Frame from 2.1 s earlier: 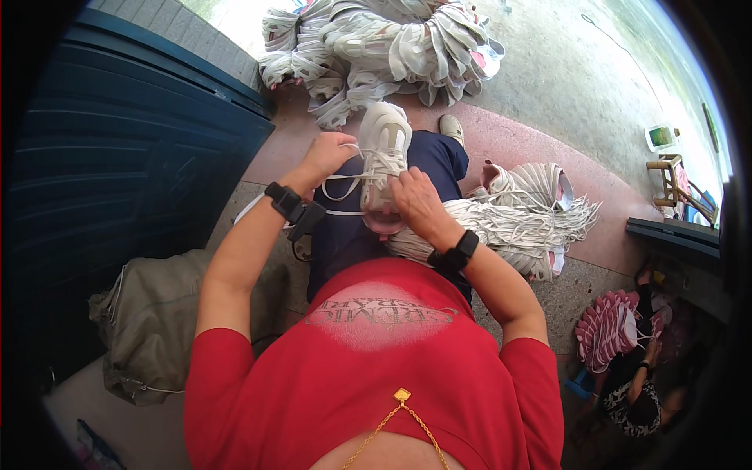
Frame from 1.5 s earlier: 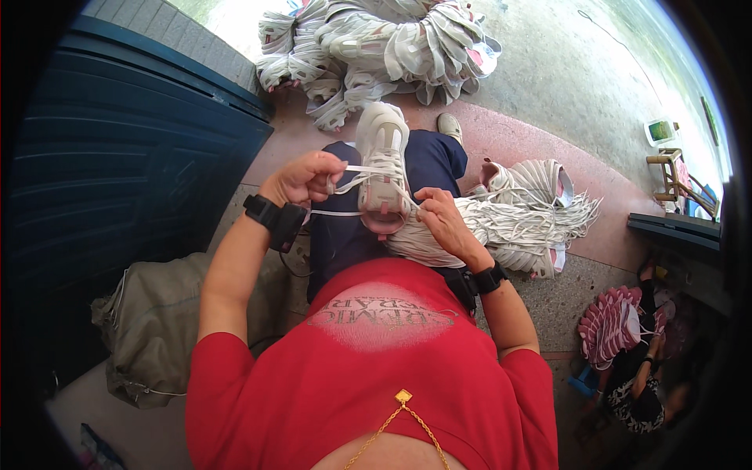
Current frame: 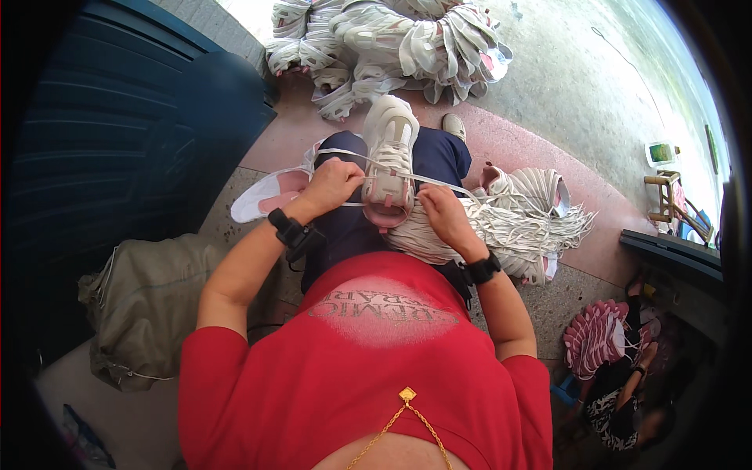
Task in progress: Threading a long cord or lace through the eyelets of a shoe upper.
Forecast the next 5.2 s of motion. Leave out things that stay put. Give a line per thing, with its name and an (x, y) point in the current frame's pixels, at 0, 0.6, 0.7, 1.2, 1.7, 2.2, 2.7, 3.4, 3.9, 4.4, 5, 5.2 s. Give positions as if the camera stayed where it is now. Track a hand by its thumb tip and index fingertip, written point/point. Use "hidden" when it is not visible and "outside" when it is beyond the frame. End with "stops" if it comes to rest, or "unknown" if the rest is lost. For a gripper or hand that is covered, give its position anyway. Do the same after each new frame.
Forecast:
white flat shoelace: (391, 167) (389, 163) (388, 163) (389, 163) (417, 171) (430, 150) (495, 176) (388, 160) (385, 156) (421, 139) (388, 167) (390, 168)
left hand: (358, 178)/(359, 173) (363, 174)/(360, 173) (364, 175)/(362, 173) (366, 182)/(361, 172) (407, 151)/(412, 138) (421, 156)/(423, 136) (409, 144)/(415, 122) (364, 168)/(364, 162) (350, 160)/(349, 158) (408, 145)/(415, 153) (357, 163)/(360, 169) (363, 177)/(366, 180)
right hand: (425, 200)/(423, 197) (410, 189)/(411, 184) (410, 188)/(412, 183) (415, 188)/(424, 185) (421, 185)/(424, 182) (414, 190)/(412, 177) (665, 178)/(649, 174) (378, 182)/(383, 179) (446, 123)/(459, 151) (606, 75)/(577, 76) (420, 186)/(418, 188) (420, 181)/(420, 184)

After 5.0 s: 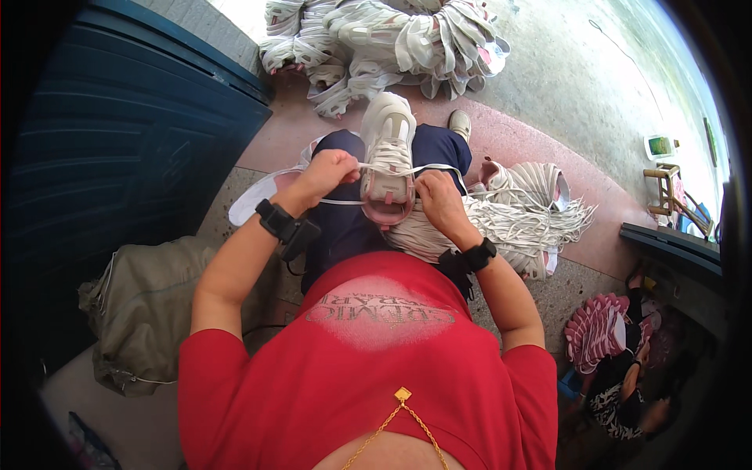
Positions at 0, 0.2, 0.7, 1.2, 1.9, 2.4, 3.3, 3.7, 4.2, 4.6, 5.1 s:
white and pink shoe upper: (388, 161) (390, 160) (387, 161) (387, 157) (394, 161) (396, 178) (395, 163) (384, 153) (385, 163) (394, 182) (397, 175)
white flat shoelace: (388, 166) (389, 166) (388, 165) (390, 161) (404, 159) (422, 160) (391, 174) (373, 166) (418, 172) (441, 160) (445, 147)
left hand: (356, 162)/(358, 168) (362, 176)/(365, 178) (359, 172)/(356, 173) (371, 180)/(365, 176) (389, 167)/(384, 160) (415, 164)/(415, 153) (361, 195)/(362, 187) (335, 172)/(339, 163) (372, 162)/(370, 159) (407, 182)/(402, 173) (418, 183)/(426, 177)
right hand: (421, 185)/(419, 187) (420, 179)/(421, 182) (411, 182)/(413, 179) (408, 189)/(416, 184) (419, 191)/(415, 184) (396, 209)/(394, 198) (411, 199)/(410, 202) (373, 187)/(380, 184) (565, 169)/(555, 184) (511, 157)/(504, 179) (533, 126)/(542, 160)

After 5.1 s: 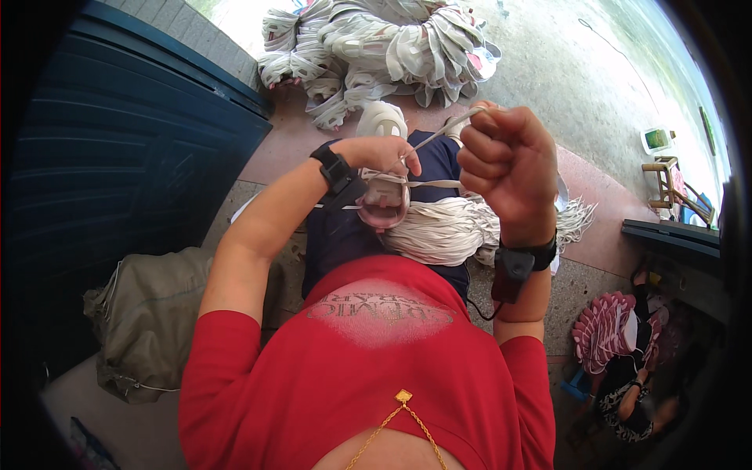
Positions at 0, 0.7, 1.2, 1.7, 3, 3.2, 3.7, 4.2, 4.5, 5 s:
white and pink shoe upper: (383, 179) (383, 179) (379, 165) (377, 163) (362, 175) stops
white flat shoelace: (425, 142) (381, 170) (382, 171) (382, 171) (377, 171) (377, 171) (377, 171) (377, 171) hidden hidden
white and pink shoe upper: (242, 209) (242, 209) (242, 209) (242, 209) (242, 209) (253, 189) (199, 199) (281, 126) (282, 140) (335, 181)
white and pink shoe upper: hidden hidden hidden hidden hidden hidden hidden (213, 140) (234, 175) (220, 161)
left hand: (407, 183)/(415, 177) (297, 92)/(309, 98) (352, 185)/(348, 186) (359, 180)/(353, 180) (227, 205)/(219, 203) (245, 214)/(243, 219) (210, 181)/(207, 168) (289, 82)/(269, 55) (266, 141)/(276, 136) (258, 187)/(256, 169)
right hand: (493, 107)/(505, 138) (539, 106)/(532, 122) (416, 191)/(418, 195) (402, 186)/(409, 186) (418, 195)/(419, 193) (418, 206)/(423, 202) (481, 139)/(472, 140) (299, 158)/(302, 132) (311, 147)/(317, 148) (380, 165)/(371, 167)

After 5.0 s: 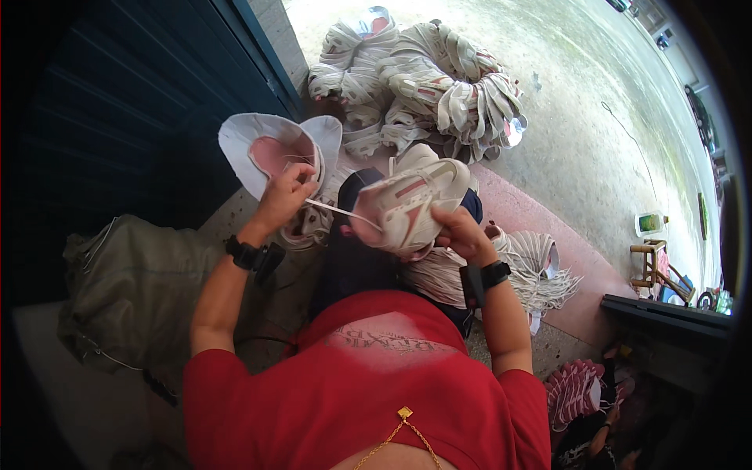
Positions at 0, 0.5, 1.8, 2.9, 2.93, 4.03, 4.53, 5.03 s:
white and pink shoe upper: (408, 208) (436, 237) (419, 189) (423, 193) (423, 193) (425, 214) stops
white flat shoelace: hidden (496, 212) hidden (414, 218) (417, 216) (438, 197) (434, 191) (430, 194)
white and pink shoe upper: (277, 153) (314, 200) stops
left hand: (314, 192)/(314, 174) (400, 282)/(406, 273) (400, 266)/(419, 259) (397, 226)/(402, 217) (395, 226)/(400, 218) (423, 201)/(430, 189) (421, 201)/(431, 185) (422, 197)/(433, 180)
right hand: (434, 204)/(422, 204) (549, 224)/(547, 213) (418, 228)/(433, 211) (432, 200)/(420, 202) (438, 195)/(427, 197) (456, 202)/(451, 205) (435, 199)/(437, 205) (432, 201)/(430, 200)

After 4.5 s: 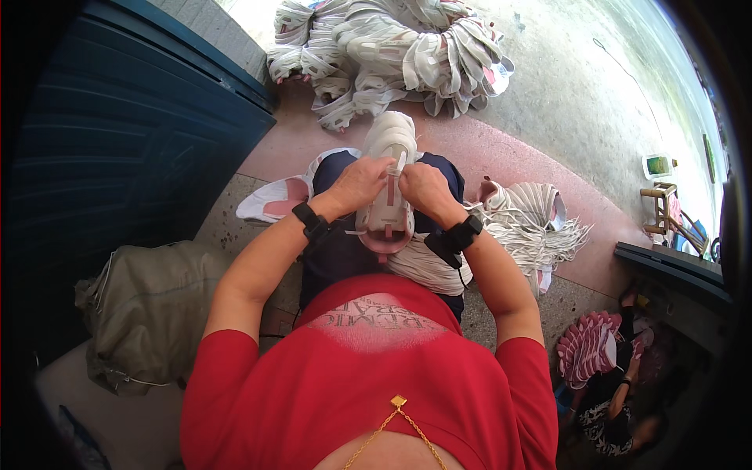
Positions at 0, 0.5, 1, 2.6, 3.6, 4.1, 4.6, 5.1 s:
white flat shoelace: (398, 168) (396, 171) (397, 172) (409, 186) (406, 169) (420, 169) (412, 178) (379, 168)
left hand: (384, 183)/(393, 163) (384, 178)/(395, 157) (388, 181)/(401, 154) (404, 181)/(404, 186) (397, 168)/(398, 166) (405, 186)/(399, 183) (369, 186)/(370, 183) (367, 171)/(366, 170)
right hand: (402, 177)/(407, 182) (398, 180)/(398, 177) (394, 177)/(397, 170) (421, 196)/(418, 196) (410, 174)/(414, 174) (413, 191)/(414, 188) (384, 210)/(383, 202) (383, 173)/(395, 172)

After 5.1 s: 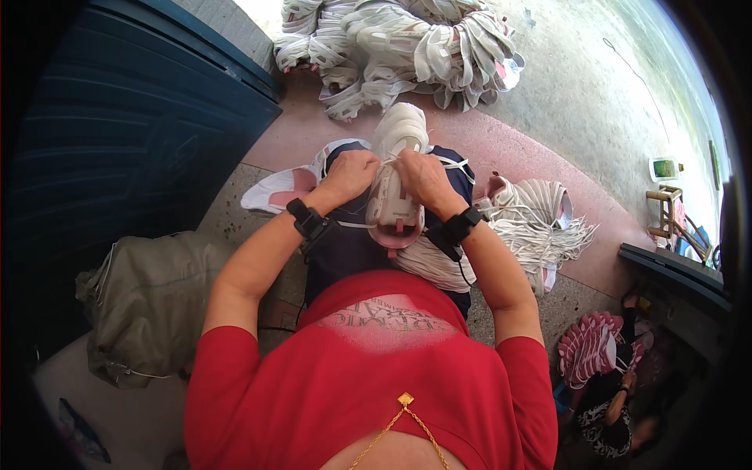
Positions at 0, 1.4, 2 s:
white and pink shoe upper: (396, 188) (399, 187) (410, 195)
white flat shoelace: (389, 161) (409, 171) (430, 161)
left hand: (377, 164)/(376, 163) (386, 186)/(395, 176) (417, 172)/(414, 174)
right hand: (394, 167)/(405, 165) (401, 191)/(405, 192) (437, 167)/(420, 160)

